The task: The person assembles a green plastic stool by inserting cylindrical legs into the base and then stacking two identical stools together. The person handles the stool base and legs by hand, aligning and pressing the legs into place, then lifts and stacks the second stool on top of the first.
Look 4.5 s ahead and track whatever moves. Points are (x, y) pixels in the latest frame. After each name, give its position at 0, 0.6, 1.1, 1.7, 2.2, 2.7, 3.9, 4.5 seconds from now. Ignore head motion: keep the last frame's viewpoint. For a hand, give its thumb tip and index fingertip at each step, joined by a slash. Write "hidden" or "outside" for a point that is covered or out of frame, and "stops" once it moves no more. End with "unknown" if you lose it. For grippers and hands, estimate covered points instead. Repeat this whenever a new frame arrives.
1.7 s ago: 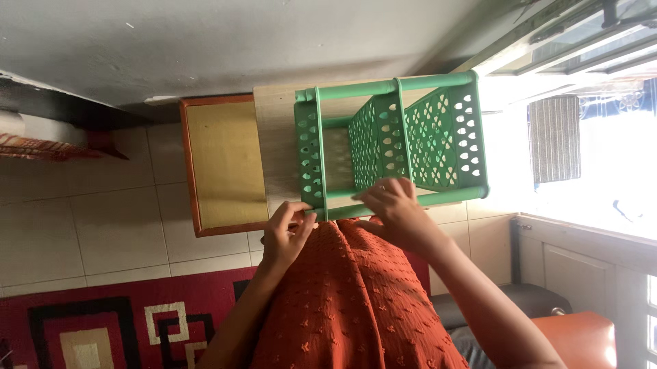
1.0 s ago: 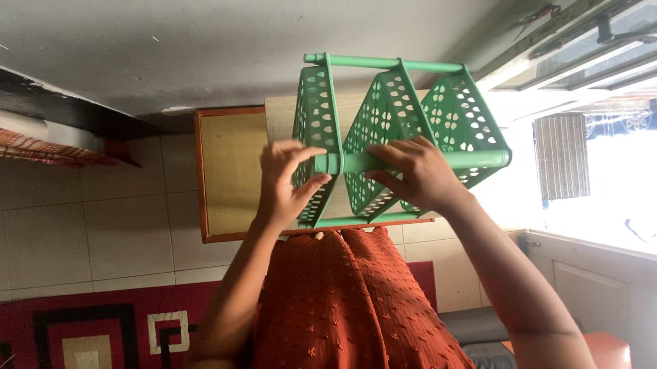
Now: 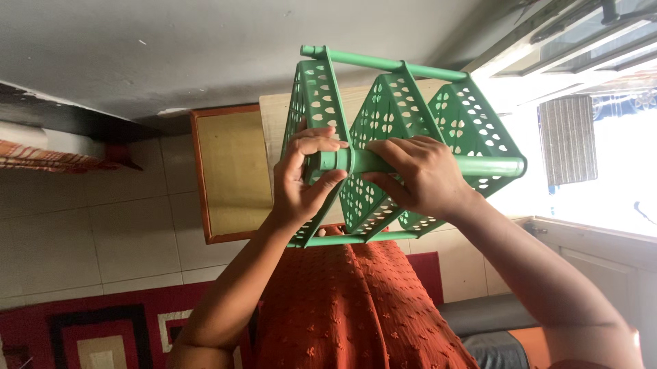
green three-tier plastic rack: (398, 149) (403, 146) (379, 136) (371, 146) (382, 148) (367, 152) (337, 154) (333, 153)
left hand: (347, 172)/(332, 150) (336, 183)/(321, 163) (379, 208)/(362, 139) (300, 113)/(306, 122) (318, 130)/(317, 134) (323, 144)/(315, 145) (432, 172)/(435, 135) (433, 176)/(431, 138)
right hand: (361, 181)/(370, 150) (358, 186)/(362, 154) (398, 188)/(416, 148) (483, 124)/(469, 108) (437, 160)/(441, 142) (421, 135)/(418, 134) (433, 177)/(430, 175) (423, 166)/(430, 174)

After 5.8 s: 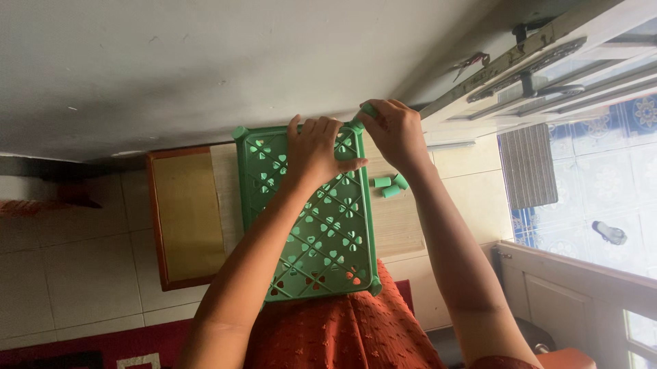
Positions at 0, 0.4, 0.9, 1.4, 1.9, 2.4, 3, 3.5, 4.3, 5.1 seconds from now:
green cylindrical foot: (369, 110) (360, 118) (358, 121) (359, 123) (351, 122) (351, 122) (351, 122) (351, 122) (364, 138) (370, 137)
green cylindrical foot: (382, 181) (382, 181) (382, 181) hidden hidden hidden hidden (423, 197) (410, 304) (401, 292)
left hand: (368, 164)/(338, 127) (370, 165)/(336, 126) (356, 135)/(346, 117) (365, 143)/(357, 122) (419, 171)/(420, 151) (414, 158)/(414, 159) (429, 150)/(423, 148) (420, 180)/(419, 169) (392, 264)/(384, 253) (400, 259)/(390, 251)
right hand: (362, 118)/(362, 106) (357, 122)/(359, 113) (365, 123)/(361, 119) (370, 120)/(371, 126) (418, 183)/(411, 184) (397, 191)/(399, 192) (382, 183)/(393, 171) (419, 203)/(420, 189) (402, 302)/(407, 290) (410, 294)/(399, 266)

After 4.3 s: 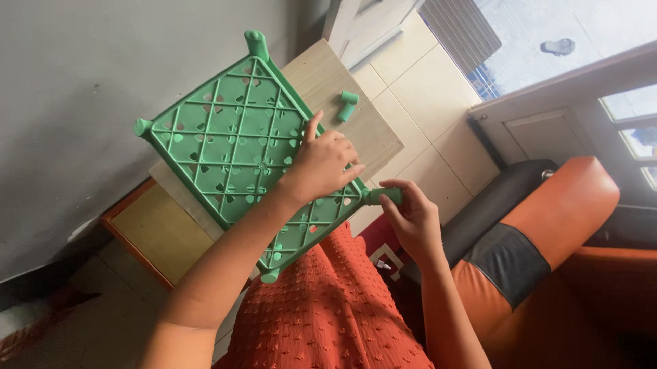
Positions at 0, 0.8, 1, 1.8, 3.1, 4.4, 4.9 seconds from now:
green three-tier plastic rack: (257, 164) (260, 157) (260, 156) (262, 155) (234, 141) (241, 159) (242, 161)
green cylindrical foot: (256, 42) (261, 38) (261, 36) (257, 33) (88, 108) (126, 216) (136, 207)
green cylindrical foot: (388, 196) (377, 191) (379, 192) (372, 188) (286, 27) (208, 27) (214, 32)
green cylindrical foot: (346, 113) (346, 113) (346, 113) (346, 113) (346, 113) (346, 113) (351, 99)
left hand: (360, 167)/(350, 161) (366, 157)/(354, 155) (366, 156)/(354, 156) (352, 144)/(344, 126) (288, 116)/(222, 60) (349, 127)/(332, 68) (356, 126)/(335, 85)
right hand: (381, 198)/(382, 184) (385, 186)/(371, 166) (389, 189)/(361, 175) (373, 196)/(352, 179) (330, 119)/(322, 124) (372, 109)/(367, 105) (342, 97)/(354, 106)

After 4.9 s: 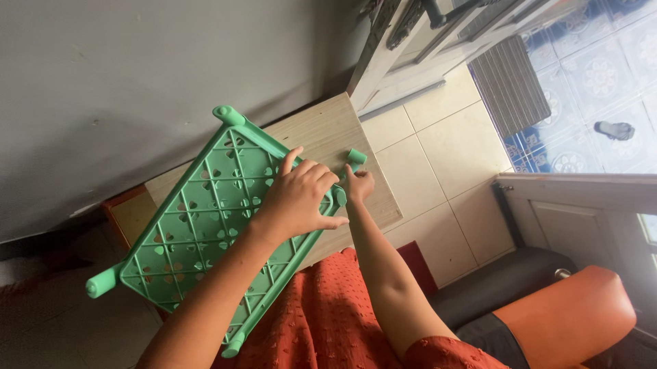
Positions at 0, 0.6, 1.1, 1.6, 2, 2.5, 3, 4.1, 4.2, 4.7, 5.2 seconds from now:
green cylindrical foot: (101, 284) (105, 293) (105, 278) (113, 270) (115, 271) (116, 269) (112, 266) (123, 276) (125, 278) (117, 275) (111, 285)
green cylindrical foot: (227, 115) (235, 122) (241, 115) (245, 112) (245, 113) (242, 117) (239, 108) (240, 115) (238, 116) (241, 116) (242, 123)
green cylindrical foot: (354, 168) (372, 209) (327, 231) (309, 230) (310, 229) (324, 226) (339, 212) (333, 226) (332, 225) (341, 212) (336, 221)
left hand: (343, 226)/(331, 181) (340, 231)/(319, 173) (338, 234)/(319, 173) (338, 234)/(317, 173) (338, 233)/(318, 170) (340, 206)/(346, 181) (366, 190)/(334, 177) (335, 156)/(320, 163) (333, 154)/(318, 165) (345, 159)/(321, 165) (359, 201)/(310, 189)
right hand: (346, 163)/(357, 174) (376, 200)/(377, 188) (346, 203)/(349, 188) (338, 196)/(339, 189) (344, 195)/(337, 187) (351, 190)/(338, 185) (368, 186)/(341, 169) (337, 193)/(339, 184) (337, 194)/(340, 185) (362, 203)/(356, 177) (356, 202)/(344, 182)

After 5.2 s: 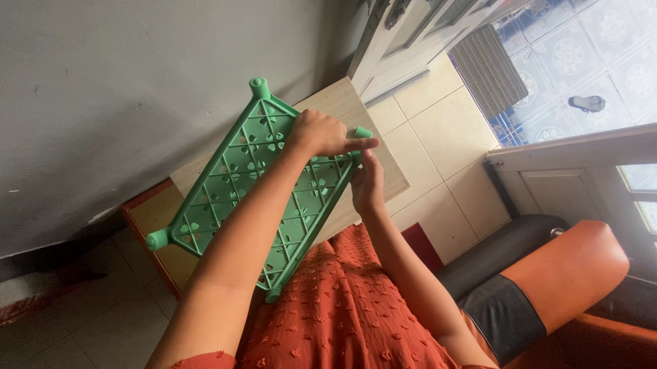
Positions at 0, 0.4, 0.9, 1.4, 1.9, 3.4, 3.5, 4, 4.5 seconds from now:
green three-tier plastic rack: (262, 193) (263, 193) (251, 192) (267, 184) (260, 188) (259, 174) (257, 173) (251, 180) (258, 181)
green cylindrical foot: (157, 240) (159, 239) (150, 242) (183, 246) (185, 260) hidden hidden (268, 281) (297, 278)
green cylindrical foot: (260, 88) (259, 89) (247, 90) (235, 87) (206, 86) (151, 143) (146, 151) (143, 154) (148, 178)
green cylindrical foot: (356, 155) (356, 155) (349, 156) (350, 133) (329, 120) (257, 73) (246, 74) (241, 75) (230, 84)
green cylindrical foot: (362, 132) (362, 132) (362, 132) (357, 133) (366, 133) (306, 126) (300, 123) (375, 183) (365, 183)
left hand: (372, 149)/(325, 150) (372, 145)/(326, 145) (352, 135)/(329, 138) (348, 111)/(324, 127) (331, 92)/(307, 111) (317, 228)/(289, 182) (317, 221)/(287, 179) (342, 216)/(330, 166) (353, 202)/(330, 157)
right hand: (369, 152)/(355, 139) (368, 148)/(354, 143) (373, 148)/(372, 143) (353, 142)/(359, 132) (364, 140)/(363, 139) (317, 127)/(303, 128) (312, 125)/(304, 131) (377, 180)/(377, 171) (367, 179)/(368, 168)

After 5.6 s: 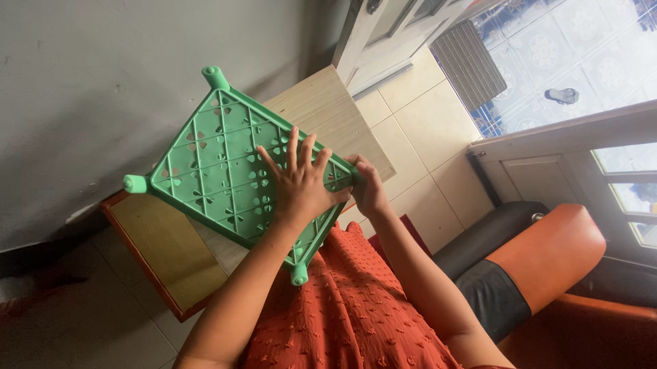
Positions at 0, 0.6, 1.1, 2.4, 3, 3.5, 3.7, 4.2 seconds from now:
green three-tier plastic rack: (249, 176) (251, 167) (250, 170) (299, 149) (292, 151) (281, 149) (283, 155) (278, 147)
green cylindrical foot: (299, 275) (295, 263) (294, 267) (378, 227) (367, 213) hidden hidden hidden
green cylindrical foot: (135, 184) (134, 166) (134, 168) (249, 261) (258, 257) hidden hidden hidden
green cylindrical foot: (215, 78) (217, 65) (216, 66) (230, 235) (245, 268) (250, 270) (252, 269) (247, 260)
green cylindrical foot: (356, 174) (355, 166) (355, 168) (416, 191) (401, 208) (390, 210) (383, 212) (362, 204)
left hand: (352, 194)/(323, 152) (347, 187)/(325, 143) (345, 177)/(323, 126) (193, 174)/(233, 181) (194, 182)/(223, 193) (191, 196)/(220, 211) (199, 200)/(229, 214) (203, 222)/(232, 218)
right hand: (361, 163)/(342, 163) (360, 153)/(342, 156) (363, 155)/(340, 156) (407, 146)/(388, 145) (392, 172)/(381, 171) (379, 182)/(362, 164) (380, 145)/(366, 140) (391, 99)/(362, 119)

